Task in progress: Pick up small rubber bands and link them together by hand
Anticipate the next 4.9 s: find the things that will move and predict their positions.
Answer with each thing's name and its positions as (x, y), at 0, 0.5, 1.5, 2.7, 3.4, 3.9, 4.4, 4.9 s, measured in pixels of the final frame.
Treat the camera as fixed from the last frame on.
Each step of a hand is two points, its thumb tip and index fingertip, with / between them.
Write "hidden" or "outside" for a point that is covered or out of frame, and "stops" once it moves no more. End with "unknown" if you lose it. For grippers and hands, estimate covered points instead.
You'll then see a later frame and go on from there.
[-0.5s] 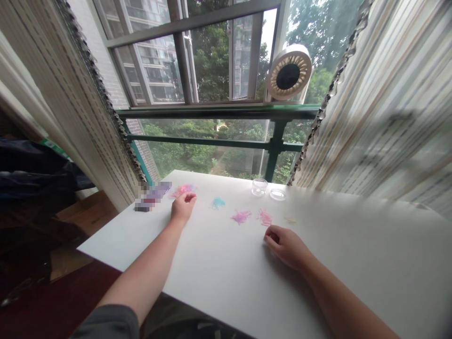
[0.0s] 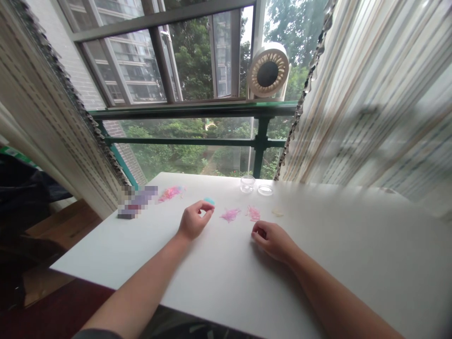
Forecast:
small pink rubber band: (213, 208) (250, 226) (248, 227) (246, 229) stops
left hand: (212, 211)/(214, 210) (247, 226)/(250, 226) (243, 231)/(246, 226) (241, 232)/(243, 231) (241, 232)/(241, 232) (241, 232)/(242, 231) stops
right hand: (256, 236)/(256, 239) (254, 233)/(252, 231) (253, 228)/(253, 231) (252, 232)/(250, 231) (247, 240)/(247, 235) (249, 234)/(250, 237) (249, 235)/(250, 239) (249, 236)/(248, 235)

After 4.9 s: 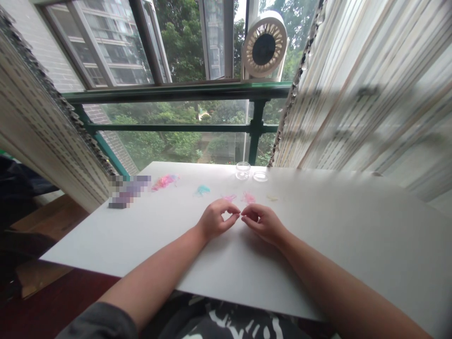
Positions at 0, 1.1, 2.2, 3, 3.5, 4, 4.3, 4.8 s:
small pink rubber band: (241, 215) (241, 215) (240, 214) (240, 215) (241, 214) (245, 212) (254, 204) (253, 204)
right hand: (244, 219)/(243, 219) (245, 219)/(245, 220) (245, 219)/(244, 220) (245, 216)/(245, 219) (246, 216)/(245, 219) (249, 213)/(247, 217) (258, 205)/(255, 208) (258, 206)/(255, 205)

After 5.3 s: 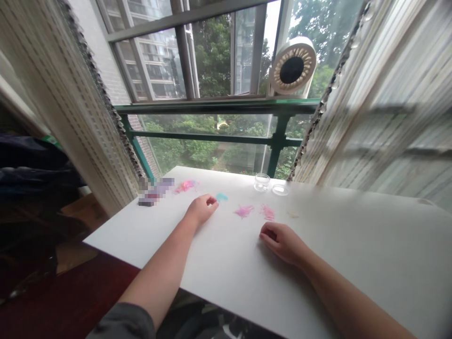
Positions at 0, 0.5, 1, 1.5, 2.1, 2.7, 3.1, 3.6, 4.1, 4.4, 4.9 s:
small purple rubber band: hidden hidden (195, 191) (257, 218) (259, 222) (260, 227) stops
left hand: (217, 204)/(215, 203) (209, 199)/(200, 192) (204, 196)/(200, 190) (253, 221)/(258, 220) (255, 224)/(259, 224) (256, 228)/(260, 228) (258, 229)/(260, 228) (256, 228)/(258, 229) stops
right hand: (263, 236)/(265, 240) (261, 237)/(263, 241) (261, 237)/(263, 241) (261, 237)/(260, 236) (264, 232)/(259, 228) (263, 229)/(265, 232) stops

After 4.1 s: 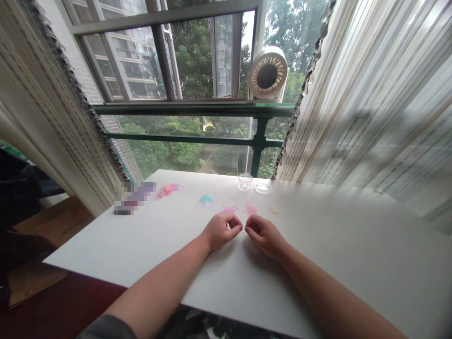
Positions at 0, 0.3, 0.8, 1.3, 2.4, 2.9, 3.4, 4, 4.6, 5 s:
small purple rubber band: (244, 228) (243, 229) (244, 227) (244, 227) (244, 226) (244, 226) (243, 225) (242, 224) (222, 210) (224, 212)
left hand: (241, 228)/(242, 229) (242, 228)/(240, 229) (241, 228)/(241, 230) (241, 230)/(242, 229) (241, 227)/(242, 227) (240, 225)/(242, 226) (239, 224)/(241, 224) (239, 225)/(241, 225) (220, 211)/(222, 212) (221, 212)/(223, 212)

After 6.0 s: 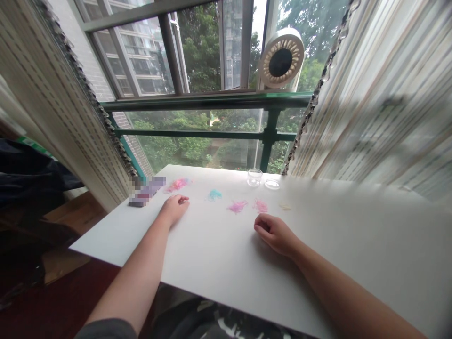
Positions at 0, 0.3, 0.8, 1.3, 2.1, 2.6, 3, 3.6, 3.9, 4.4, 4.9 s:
small purple rubber band: (189, 201) (210, 201) (231, 209) hidden hidden hidden hidden hidden hidden hidden hidden
small bright pink rubber band: hidden hidden hidden hidden hidden hidden hidden (179, 189) (179, 190) (179, 189) (187, 201)
left hand: (187, 202)/(187, 200) (207, 203)/(209, 202) (229, 220)/(234, 213) (220, 212)/(222, 211) (201, 196)/(192, 190) (189, 196)/(179, 192) (192, 194)/(182, 188) (184, 192)/(181, 188) (180, 190)/(178, 190) (180, 190)/(179, 189) (187, 201)/(185, 204)

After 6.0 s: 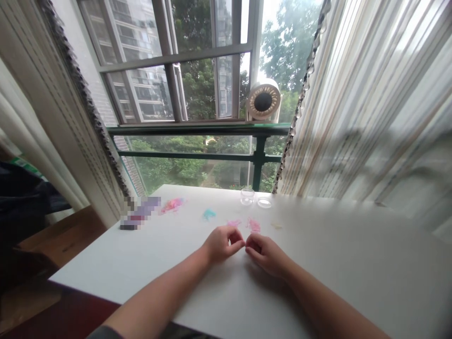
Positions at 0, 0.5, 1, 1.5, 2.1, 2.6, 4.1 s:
right hand: (249, 250)/(250, 253) (250, 249)/(248, 242) (250, 244)/(251, 245) stops

